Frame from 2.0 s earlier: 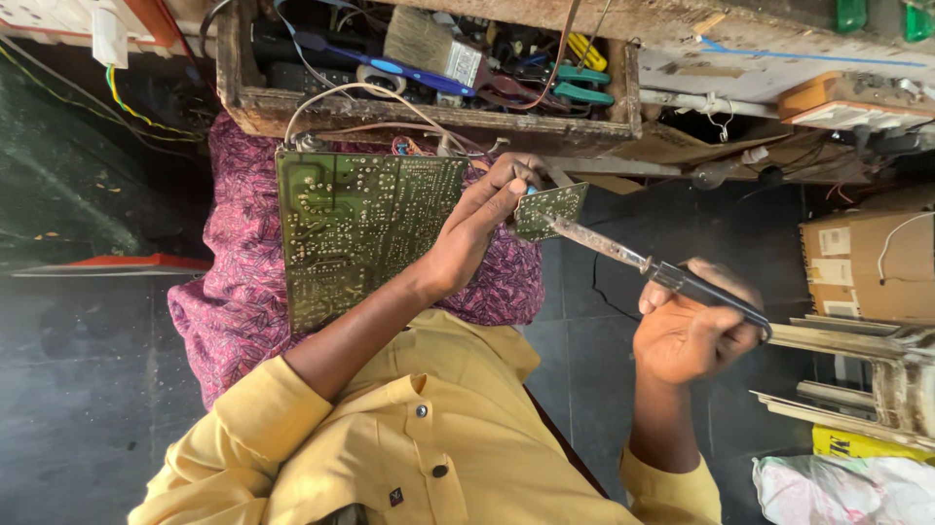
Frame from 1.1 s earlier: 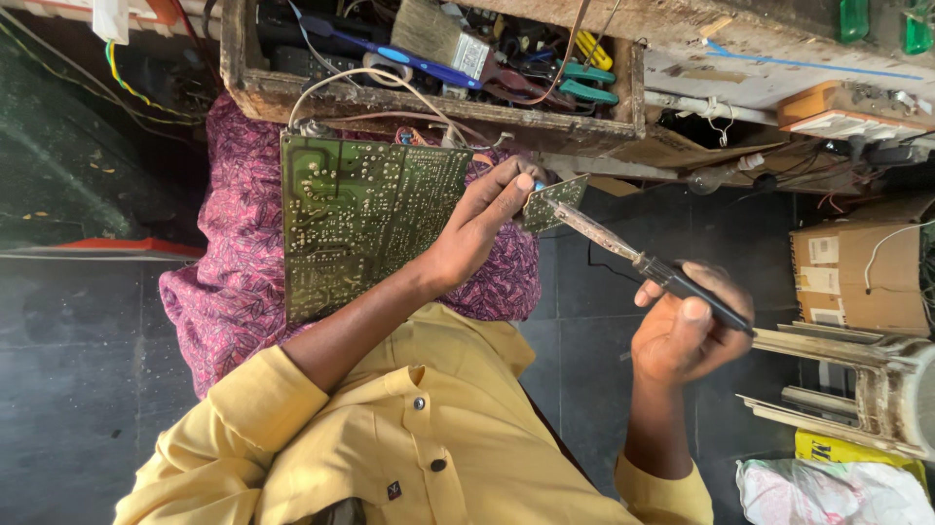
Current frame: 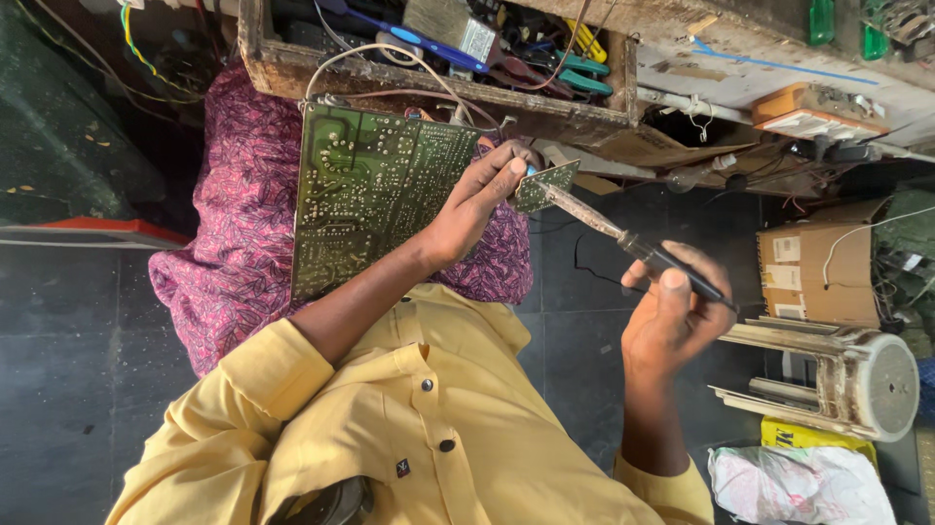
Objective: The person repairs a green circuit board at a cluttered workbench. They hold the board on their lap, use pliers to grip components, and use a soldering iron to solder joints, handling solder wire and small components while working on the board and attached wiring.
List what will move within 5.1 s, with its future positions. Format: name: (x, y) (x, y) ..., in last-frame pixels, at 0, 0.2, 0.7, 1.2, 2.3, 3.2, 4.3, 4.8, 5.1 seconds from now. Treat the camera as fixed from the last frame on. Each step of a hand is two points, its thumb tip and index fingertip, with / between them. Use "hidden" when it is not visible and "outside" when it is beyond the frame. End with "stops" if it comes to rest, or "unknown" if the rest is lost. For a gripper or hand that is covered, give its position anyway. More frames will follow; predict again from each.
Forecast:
soldering iron with black handle: (636, 246) (637, 244) (640, 237) (641, 236) (627, 249) (619, 257) (625, 249) (602, 255) (595, 258)
left hand: (520, 167)/(530, 184) (521, 166)/(529, 184) (526, 168)/(542, 177) (529, 170)/(543, 179) (529, 162)/(535, 170) (524, 167)/(535, 168) (513, 160)/(530, 173) (505, 164)/(525, 176) (499, 167)/(519, 170)
right hand: (673, 275)/(676, 248) (675, 272)/(676, 247) (689, 260)/(674, 240) (699, 257)/(676, 238) (649, 281)/(661, 252) (639, 287)/(657, 260) (651, 283)/(663, 254) (626, 283)/(639, 261) (614, 289)/(626, 265)

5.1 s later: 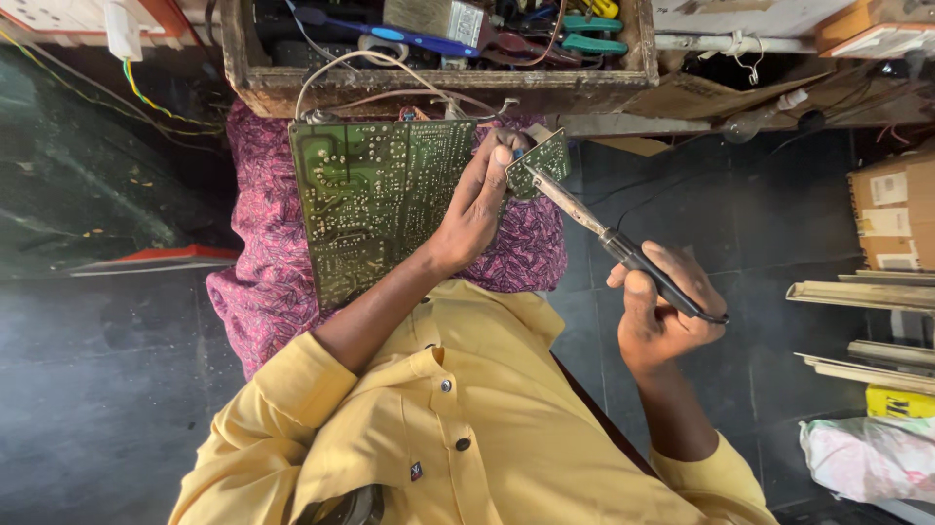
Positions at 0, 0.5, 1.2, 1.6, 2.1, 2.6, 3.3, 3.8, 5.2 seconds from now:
soldering iron with black handle: (612, 239) (601, 246) (622, 212) (609, 213) (605, 214) (603, 214) (600, 216) (602, 219) (641, 234)
left hand: (502, 152)/(527, 152) (500, 157)/(525, 151) (496, 148)/(522, 145) (502, 151)/(524, 145) (509, 149)/(531, 142) (509, 150)/(534, 134) (512, 147)/(535, 136) (510, 148)/(528, 145) (525, 153)/(535, 151)
right hand: (635, 273)/(649, 244) (618, 279)/(638, 259) (672, 234)/(647, 220) (657, 229)/(633, 223) (643, 233)/(625, 219) (638, 235)/(617, 224) (634, 239)/(615, 228) (633, 239)/(613, 230) (666, 265)/(679, 232)

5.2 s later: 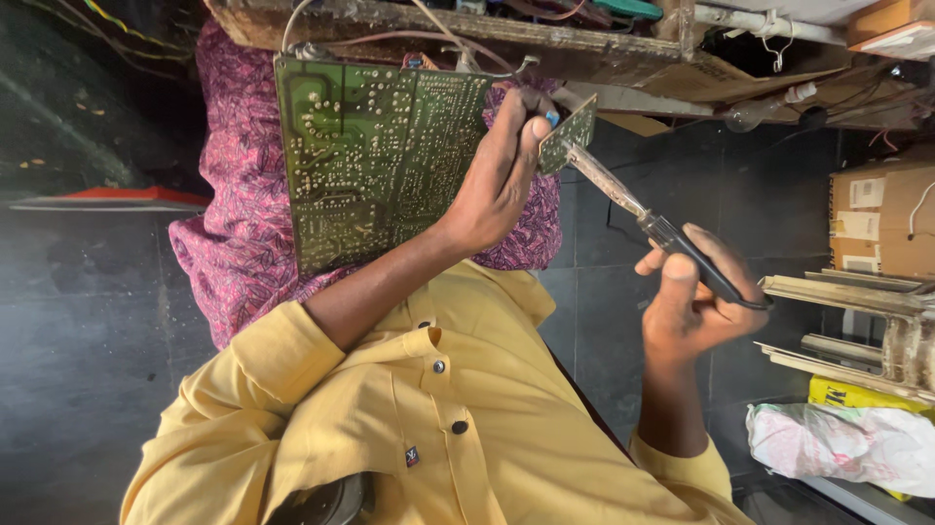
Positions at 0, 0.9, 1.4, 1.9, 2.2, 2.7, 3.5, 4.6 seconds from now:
soldering iron with black handle: (653, 225) (668, 225) (683, 170) (664, 122) (696, 132) (704, 139) (663, 147) (714, 143)
small green circuit board: (567, 136) (570, 144) (577, 148) (593, 159) (580, 154) (579, 150) (556, 141) (562, 143)
left hand: (541, 124)/(551, 122) (543, 127)/(549, 128) (563, 134)/(580, 149) (583, 159)/(588, 174) (583, 155)/(589, 167) (570, 146)/(582, 154) (540, 111)/(539, 104) (524, 106)/(527, 107)
right hand: (677, 261)/(692, 227) (710, 257)/(708, 234) (647, 219)/(697, 196) (598, 170)/(668, 152) (615, 173)/(688, 160) (657, 187)/(698, 164) (742, 158)/(707, 135) (795, 163)/(761, 137)

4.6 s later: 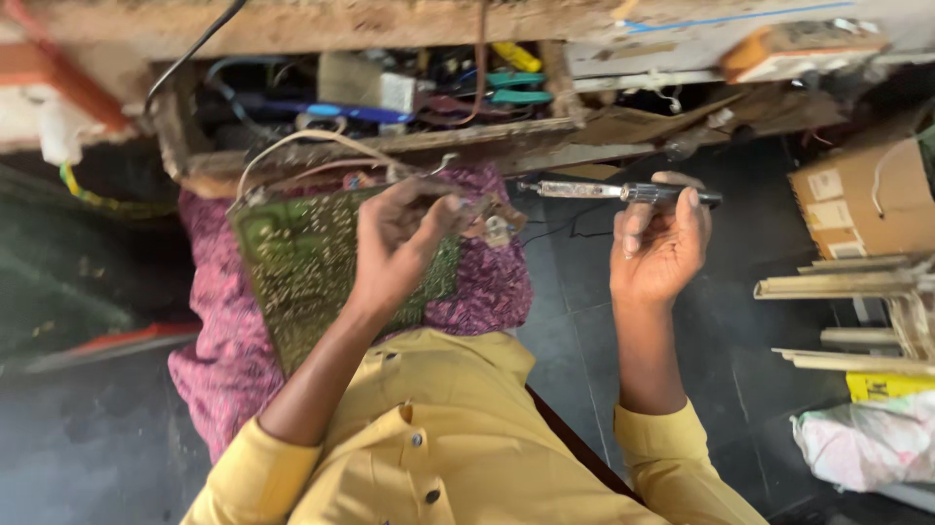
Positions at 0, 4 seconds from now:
left hand: (452, 200)/(458, 198) (506, 18)/(509, 3)
right hand: (700, 196)/(665, 180) (792, 150)/(773, 141)

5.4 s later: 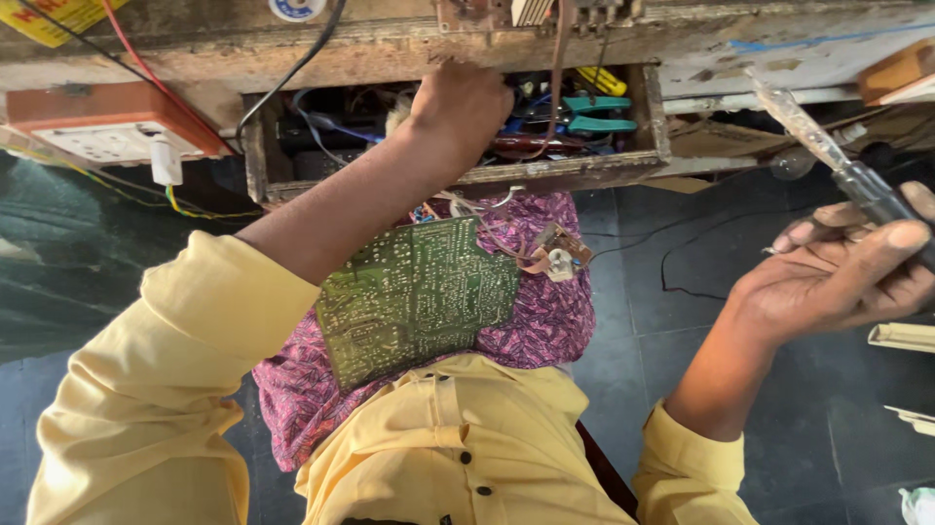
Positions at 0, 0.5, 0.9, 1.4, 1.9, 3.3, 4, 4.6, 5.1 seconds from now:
soldering iron with black handle: (852, 175) (823, 184) (806, 190) (677, 132) (654, 58) (732, 43) (670, 164) (641, 155) (652, 158)
small green circuit board: hidden (485, 112) (487, 108) (478, 85) outside (619, 87) (531, 73) (536, 85) (539, 83)
paintbrush with red handle: (402, 117) (402, 117) (402, 117) (402, 117) (410, 111) (407, 138) stops
left hand: (470, 120)/(477, 118) (450, 107)/(459, 87) (442, 116)/(451, 109) (442, 85)/(443, 83) outside (596, 141)/(590, 110) (486, 43)/(505, 43) (497, 54)/(517, 54) (505, 58)/(525, 58)
right hand: (915, 239)/(879, 209) (842, 254)/(874, 216) (786, 256)/(842, 224) (575, 191)/(640, 160) (506, 127)/(593, 87) (563, 130)/(679, 85) (737, 224)/(721, 159) (690, 200)/(684, 153) (705, 197)/(691, 154)

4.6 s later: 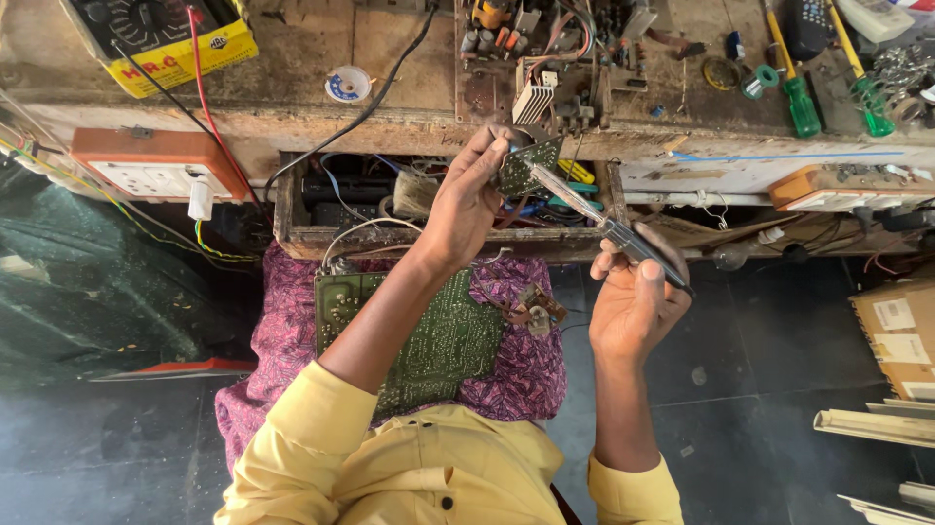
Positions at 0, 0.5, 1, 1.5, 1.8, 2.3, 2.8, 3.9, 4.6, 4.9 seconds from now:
soldering iron with black handle: (611, 227) (619, 230) (623, 233) (632, 241) (628, 239) (612, 249) (615, 242) (596, 253) (594, 233) (596, 238)
left hand: (500, 143)/(515, 144) (507, 145)/(521, 147) (510, 151)/(523, 154) (513, 157)/(535, 138) (515, 152)/(534, 156) (507, 148)/(529, 143) (498, 152)/(522, 147) (488, 152)/(519, 151) (485, 149)/(516, 146) (492, 151)/(519, 154)
right hand: (651, 264)/(644, 229) (662, 262)/(650, 230) (670, 265)/(651, 233) (676, 267)/(647, 246) (675, 261)/(643, 250) (653, 287)/(651, 252) (656, 280)/(653, 246) (622, 291)/(630, 258) (632, 260)/(617, 237) (631, 266)/(622, 239)

